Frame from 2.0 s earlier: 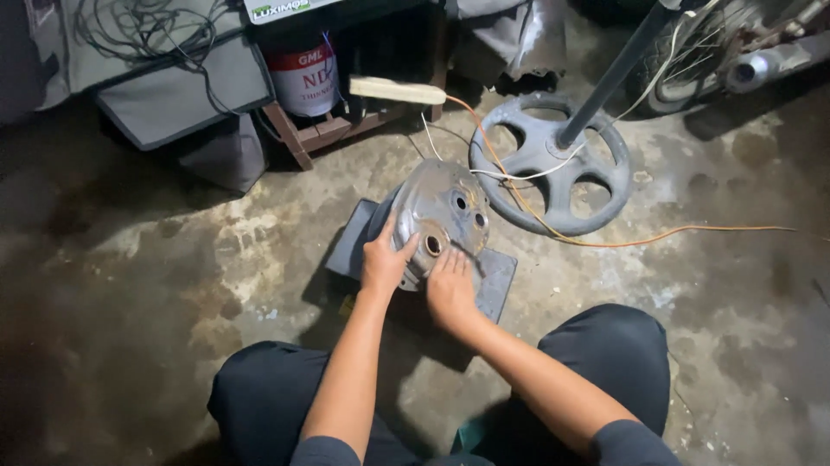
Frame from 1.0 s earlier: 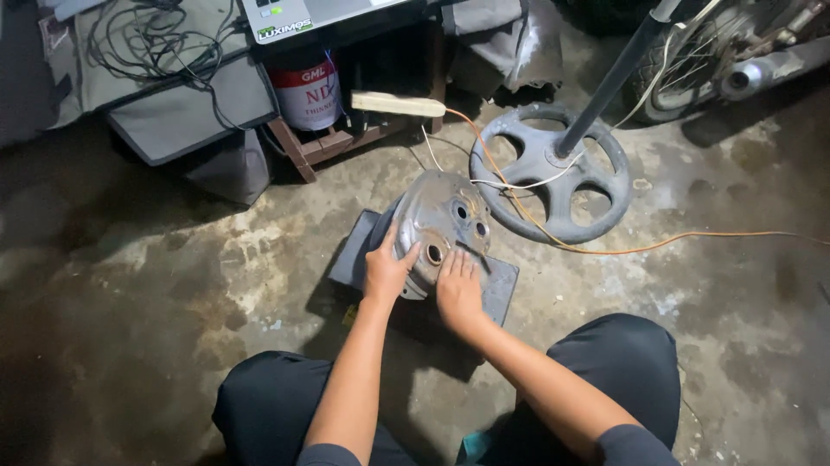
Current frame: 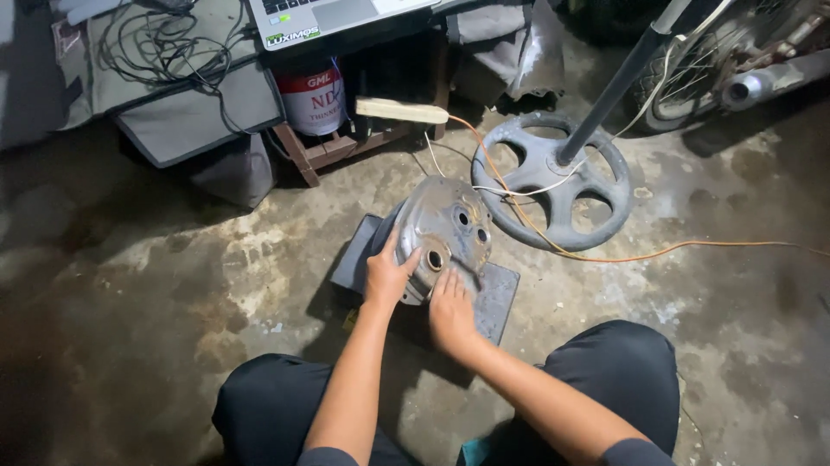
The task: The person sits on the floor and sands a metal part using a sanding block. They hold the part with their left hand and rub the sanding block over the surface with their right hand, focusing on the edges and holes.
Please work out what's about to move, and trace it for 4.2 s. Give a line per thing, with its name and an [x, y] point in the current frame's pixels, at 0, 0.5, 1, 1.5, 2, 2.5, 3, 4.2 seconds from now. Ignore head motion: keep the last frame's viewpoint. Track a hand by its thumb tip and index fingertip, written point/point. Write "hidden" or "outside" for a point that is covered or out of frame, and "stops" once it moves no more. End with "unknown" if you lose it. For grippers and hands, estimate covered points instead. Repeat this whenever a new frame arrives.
gray sanding block: [456, 278] [463, 266] [457, 275] [465, 264] [457, 277] [466, 264] [458, 278] [467, 268]
right hand: [443, 295]/[447, 270] [447, 284]/[451, 258] [441, 294]/[443, 267] [448, 281]/[453, 255] [442, 297]/[444, 271] [449, 279]/[455, 256] [437, 297]/[445, 272] [452, 293]/[447, 264]

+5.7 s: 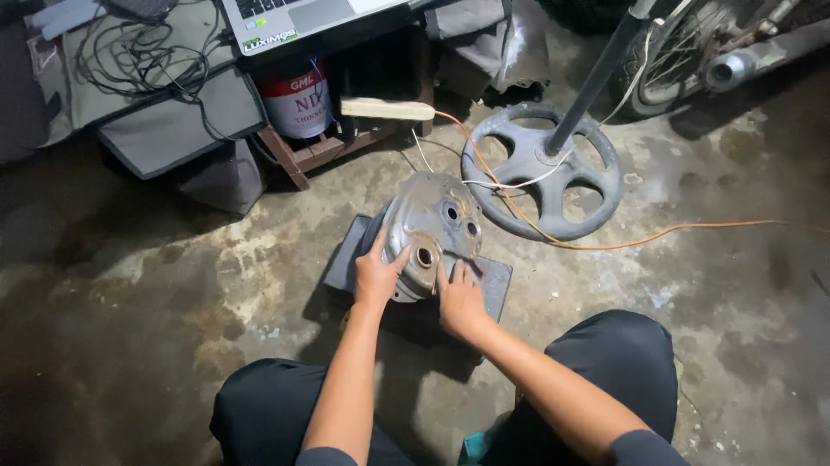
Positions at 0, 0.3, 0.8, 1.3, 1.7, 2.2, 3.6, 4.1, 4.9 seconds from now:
right hand: [449, 309]/[442, 261] [448, 305]/[440, 263] [448, 283]/[439, 248] [440, 294]/[438, 264] [448, 301]/[440, 251] [438, 298]/[437, 263] [434, 295]/[439, 256] [427, 289]/[434, 262] [424, 294]/[436, 267]

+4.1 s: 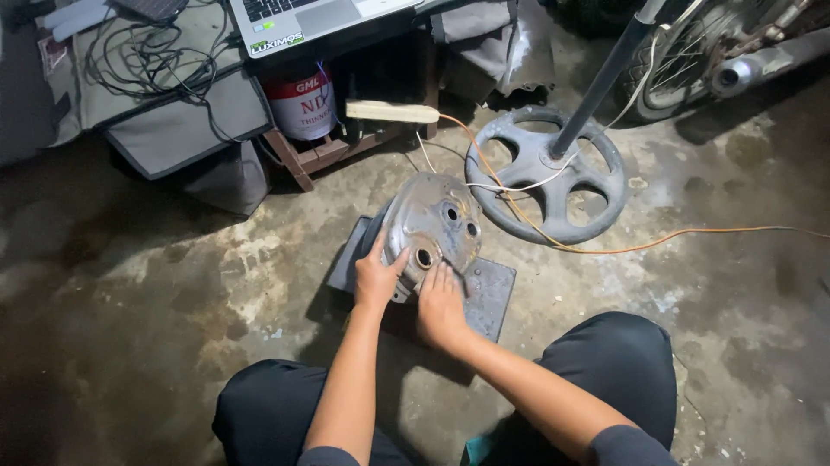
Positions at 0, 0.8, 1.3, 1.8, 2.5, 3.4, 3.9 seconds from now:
gray sanding block: [445, 273] [449, 278] [459, 271] [460, 270] [464, 263] [462, 262] [456, 276]
right hand: [428, 291]/[436, 264] [426, 296]/[438, 270] [442, 289]/[448, 263] [447, 294]/[440, 262] [448, 288]/[444, 256] [444, 283]/[444, 252] [435, 295]/[438, 265]

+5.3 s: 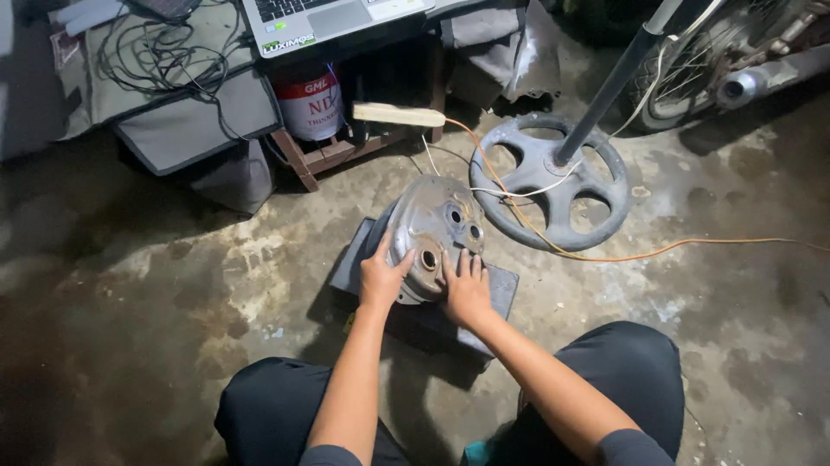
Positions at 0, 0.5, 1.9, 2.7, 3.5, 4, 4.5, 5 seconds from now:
gray sanding block: [467, 263] [467, 261] [449, 264] [445, 270] [449, 270] [450, 269] [445, 277] [450, 271]
left hand: [413, 253]/[391, 230] [414, 250]/[391, 227] [405, 252]/[382, 224] [399, 239]/[384, 222] stops
right hand: [444, 305]/[448, 253] [449, 306]/[448, 252] [439, 322]/[434, 253] [429, 332]/[433, 263] [433, 327]/[437, 264] [430, 318]/[439, 260] [420, 338]/[434, 271] [424, 326]/[439, 264]

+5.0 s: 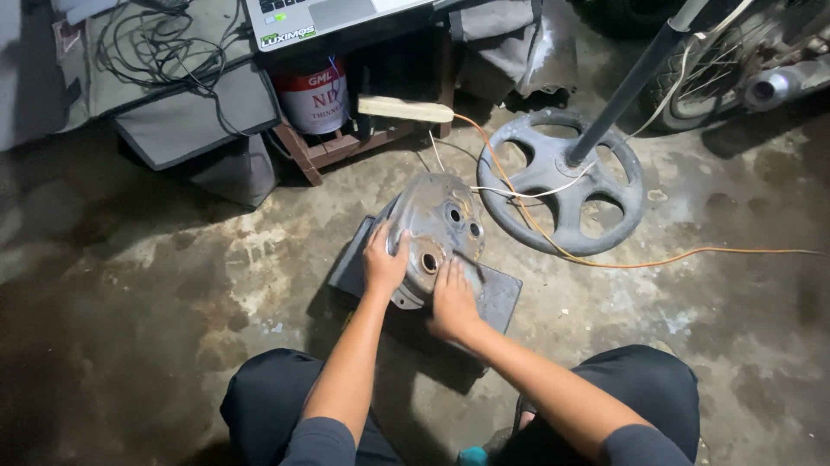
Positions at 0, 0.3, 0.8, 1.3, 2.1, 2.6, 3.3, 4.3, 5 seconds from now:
right hand: [430, 326]/[447, 263] [434, 323]/[450, 258] [431, 327]/[445, 262] [420, 335]/[445, 272] [424, 325]/[452, 264] [425, 328]/[446, 266] [443, 327]/[452, 258] [452, 313]/[446, 271] [456, 319]/[451, 262]

